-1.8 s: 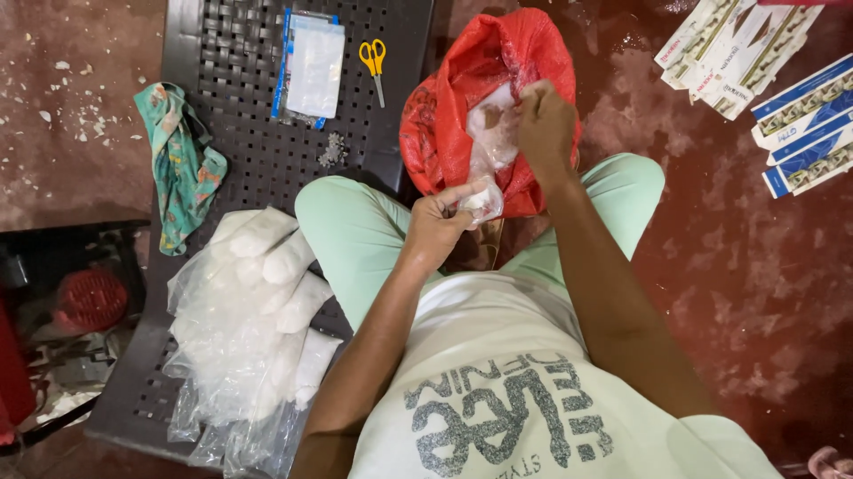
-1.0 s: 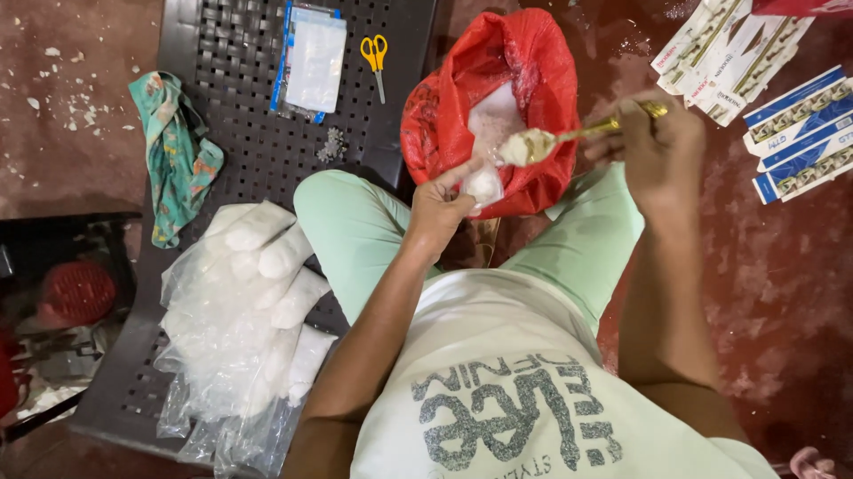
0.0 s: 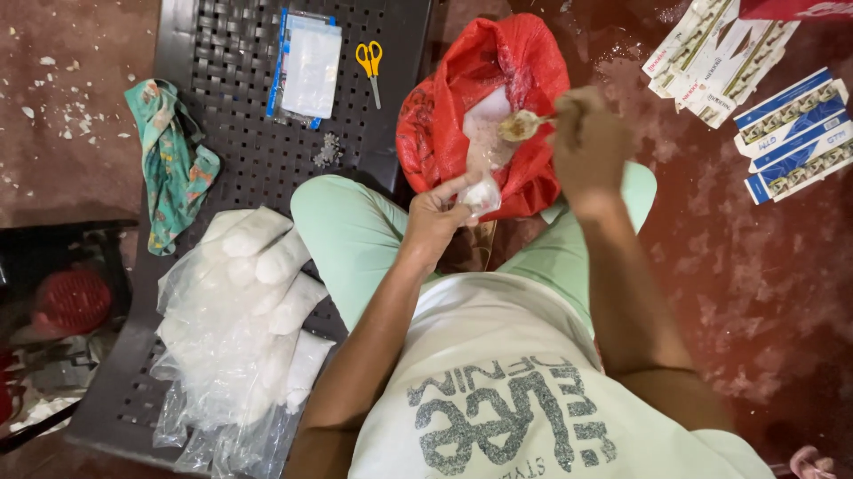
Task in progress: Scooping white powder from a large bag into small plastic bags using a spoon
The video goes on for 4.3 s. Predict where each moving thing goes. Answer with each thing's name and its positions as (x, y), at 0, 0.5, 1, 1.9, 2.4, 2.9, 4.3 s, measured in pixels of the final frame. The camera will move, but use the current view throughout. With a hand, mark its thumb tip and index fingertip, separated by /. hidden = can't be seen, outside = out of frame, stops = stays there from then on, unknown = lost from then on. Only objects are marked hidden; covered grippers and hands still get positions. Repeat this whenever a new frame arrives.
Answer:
gold metal spoon: (544, 120) (515, 111) (514, 101) (563, 123) (508, 181) (553, 127) (501, 105)
right hand: (563, 107)/(551, 115) (529, 97)/(523, 103) (522, 89)/(513, 92) (617, 103)/(604, 108) (510, 182)/(505, 178) (583, 114)/(573, 123) (504, 97)/(498, 104)

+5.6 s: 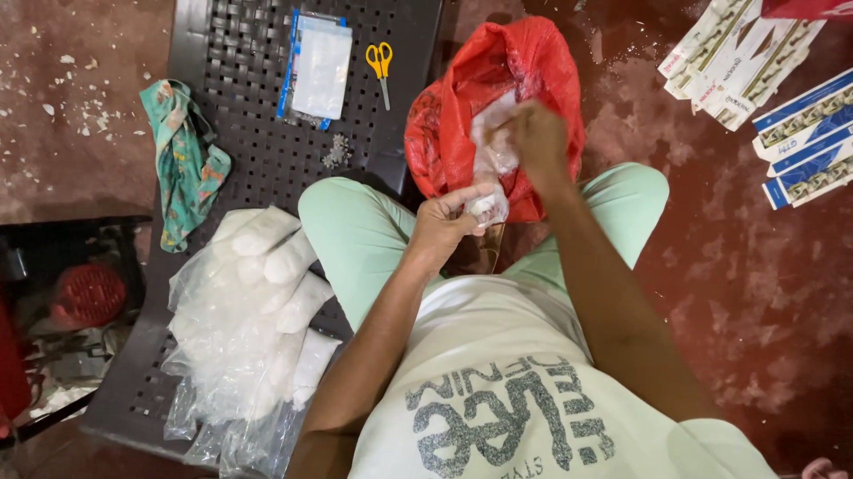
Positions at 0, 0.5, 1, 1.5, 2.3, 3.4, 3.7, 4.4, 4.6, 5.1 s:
gold metal spoon: (501, 129) (508, 114) (525, 112) (589, 145) (518, 190) (588, 181) (612, 169) (514, 105) (532, 103) (516, 97)
left hand: (483, 216)/(486, 185) (479, 224)/(489, 186) (475, 218)/(494, 195) (476, 210)/(490, 171) (480, 210)/(490, 164) (481, 216)/(495, 180) stops
right hand: (525, 108)/(524, 116) (525, 98)/(508, 105) (549, 94)/(532, 102) (643, 127)/(621, 132) (530, 192)/(528, 190) (647, 164)/(620, 169) (671, 146)/(648, 154) (534, 96)/(525, 101) (544, 93)/(537, 101) (523, 102)/(522, 101)

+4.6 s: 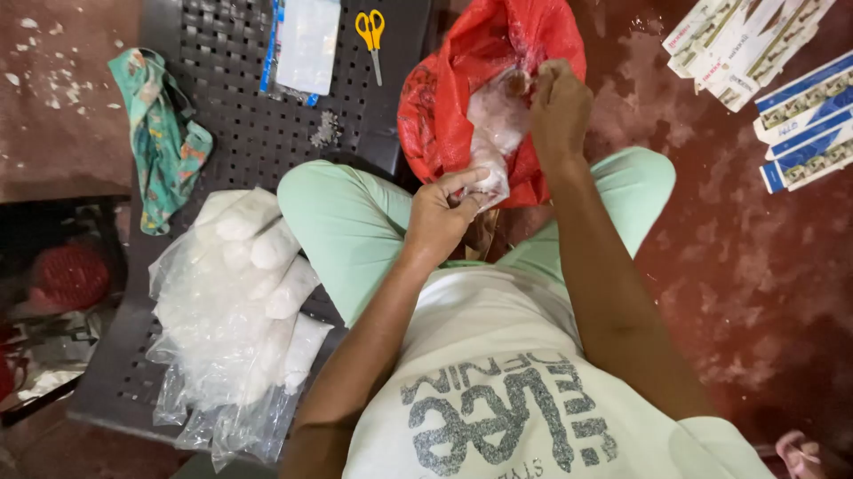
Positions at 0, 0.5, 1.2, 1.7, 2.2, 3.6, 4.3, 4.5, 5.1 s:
gold metal spoon: (532, 81) (515, 75) (525, 98) (542, 83) (609, 118) (595, 115) (517, 85) (512, 103) (540, 86)
left hand: (481, 196)/(489, 175) (476, 198)/(492, 169) (482, 191)/(490, 165) (475, 192)/(492, 160) (482, 188)/(499, 151) (474, 185)/(482, 138) (478, 201)/(486, 158) stops
right hand: (545, 71)/(537, 80) (522, 80)/(521, 79) (543, 74)/(540, 89) (574, 68)/(553, 73) (672, 98)/(644, 106) (648, 106)/(622, 108) (525, 77)/(516, 80) (526, 88)/(519, 91) (555, 75)/(540, 74)

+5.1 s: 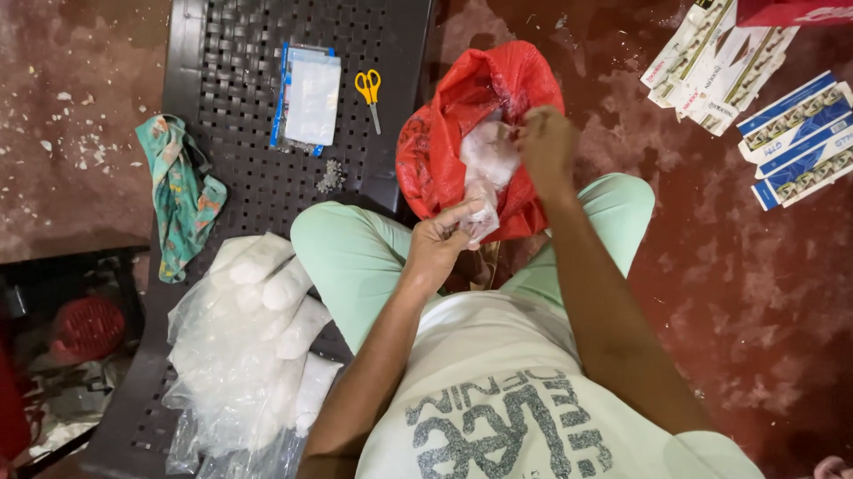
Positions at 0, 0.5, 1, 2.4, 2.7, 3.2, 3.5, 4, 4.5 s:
gold metal spoon: (520, 130) (582, 152) (512, 200) (481, 133) (488, 135) (488, 138) (553, 142) (518, 204) (513, 203)
right hand: (532, 121)/(519, 120) (631, 140)/(614, 137) (529, 191)/(525, 192) (496, 115)/(482, 124) (498, 122)/(482, 131) (511, 132)/(492, 133) (596, 123)/(573, 133) (543, 187)/(531, 191) (537, 199)/(527, 194)

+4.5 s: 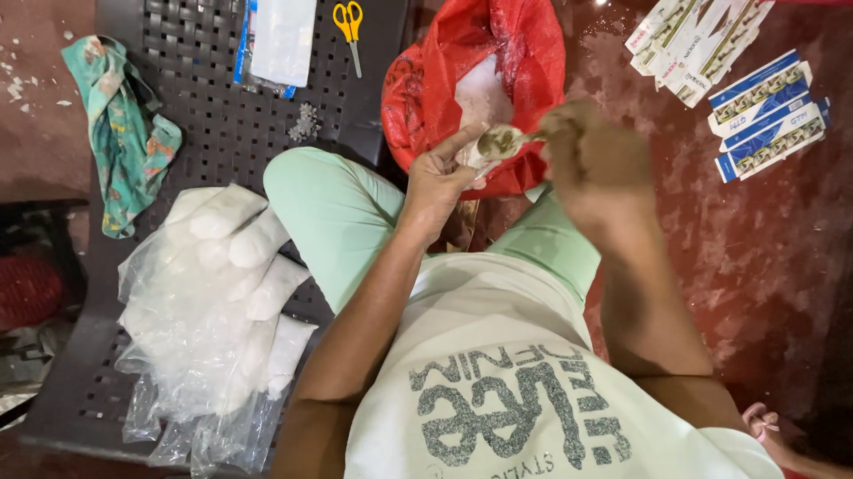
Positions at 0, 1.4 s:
gold metal spoon: (529, 137) (493, 68)
left hand: (478, 173)/(476, 127) (470, 177)/(477, 144)
right hand: (558, 132)/(544, 129) (508, 52)/(494, 58)

